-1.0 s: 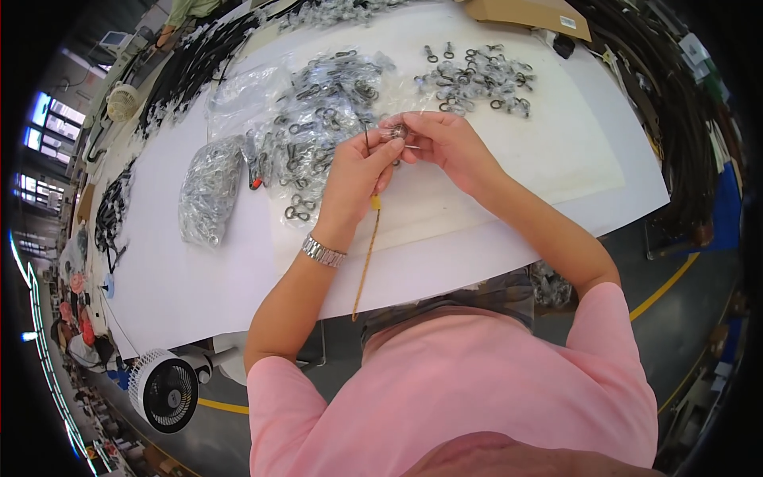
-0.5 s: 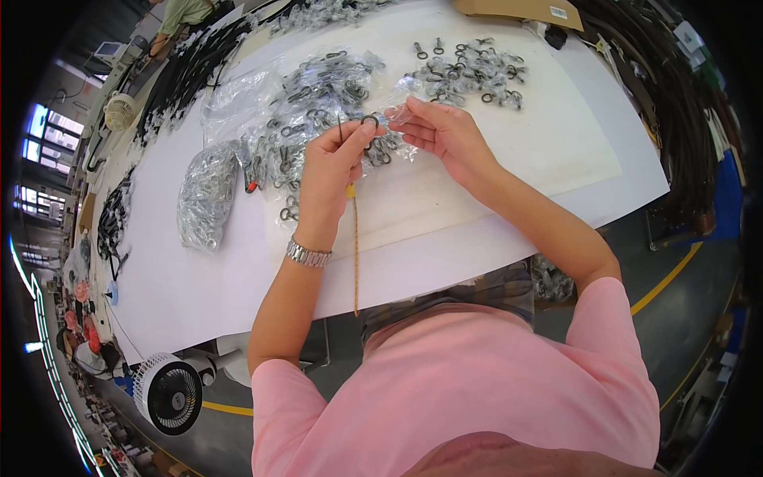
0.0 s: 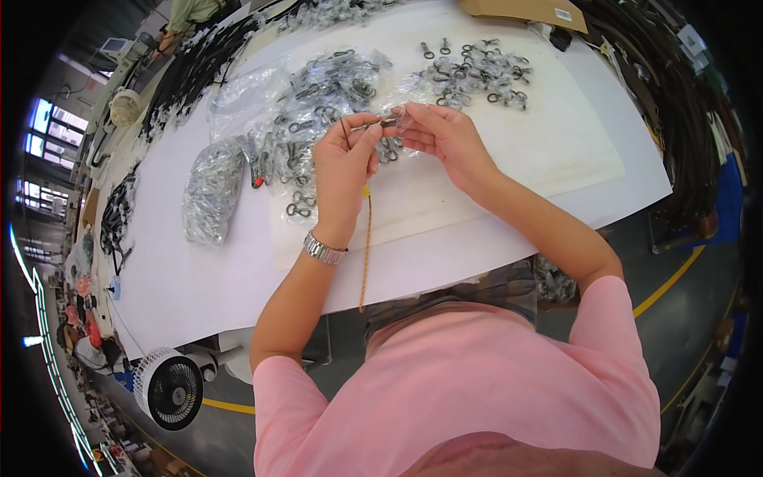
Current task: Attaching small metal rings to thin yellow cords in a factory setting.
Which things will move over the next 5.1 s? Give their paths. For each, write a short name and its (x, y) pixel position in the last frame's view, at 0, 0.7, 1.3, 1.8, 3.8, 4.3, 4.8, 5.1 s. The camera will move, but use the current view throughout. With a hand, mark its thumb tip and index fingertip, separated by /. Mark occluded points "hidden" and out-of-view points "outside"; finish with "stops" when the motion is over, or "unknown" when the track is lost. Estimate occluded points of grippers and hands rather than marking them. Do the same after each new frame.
yellow-handled awl with braided cord: (366, 192) (355, 190) (361, 194) (353, 182) (367, 189) (367, 188) (359, 192) (351, 190)
dark metal ring clasp: (387, 122) (400, 124) (403, 150) (391, 152) hidden hidden hidden hidden
small clear plastic bag: (399, 117) (393, 111) (376, 126) (379, 140) hidden hidden hidden hidden
small clear plastic bag: hidden hidden hidden hidden (423, 136) (423, 136) (407, 118) (403, 136)
left hand: (378, 125)/(380, 119) (381, 120)/(389, 119) (388, 127)/(387, 130) (342, 117)/(355, 118) (379, 128)/(391, 130) (382, 125)/(395, 127) (373, 127)/(384, 126) (370, 121)/(375, 128)
right hand: (414, 104)/(401, 115) (408, 113)/(397, 103) (396, 139)/(390, 152) (397, 135)/(393, 150) (459, 294)/(434, 298) (428, 118)/(434, 112) (414, 100)/(417, 103) (403, 111)/(404, 117)

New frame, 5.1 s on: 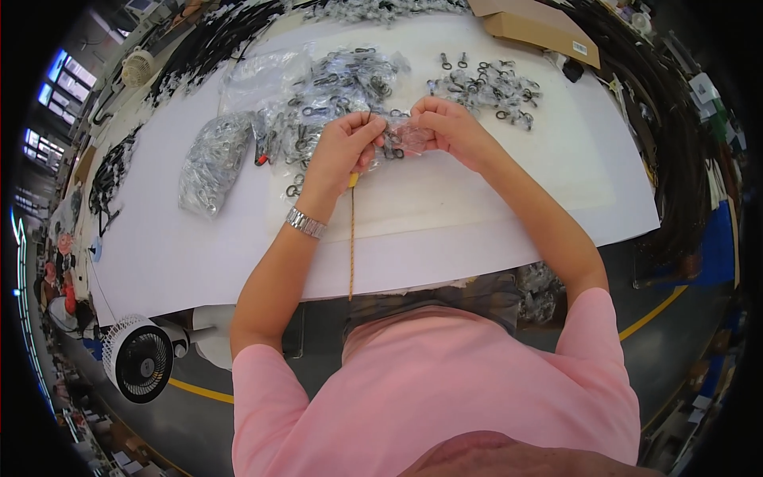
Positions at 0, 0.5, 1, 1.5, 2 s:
yellow-handled awl with braided cord: (353, 181) (337, 233) (348, 215) (368, 225) (365, 195)
dark metal ring clasp: (405, 135) (397, 151) (438, 170) (414, 146) (402, 139)
small clear plastic bag: (411, 136) (401, 141) (405, 124) (431, 116) (425, 110)
left hand: (382, 118)/(386, 125) (391, 130)/(382, 140) (391, 126)/(389, 131) (431, 154)/(430, 145) (403, 137)/(408, 138)
right hand: (415, 113)/(415, 119) (401, 145)/(402, 154) (415, 116)/(407, 126) (432, 100)/(418, 101) (427, 102)/(420, 101)

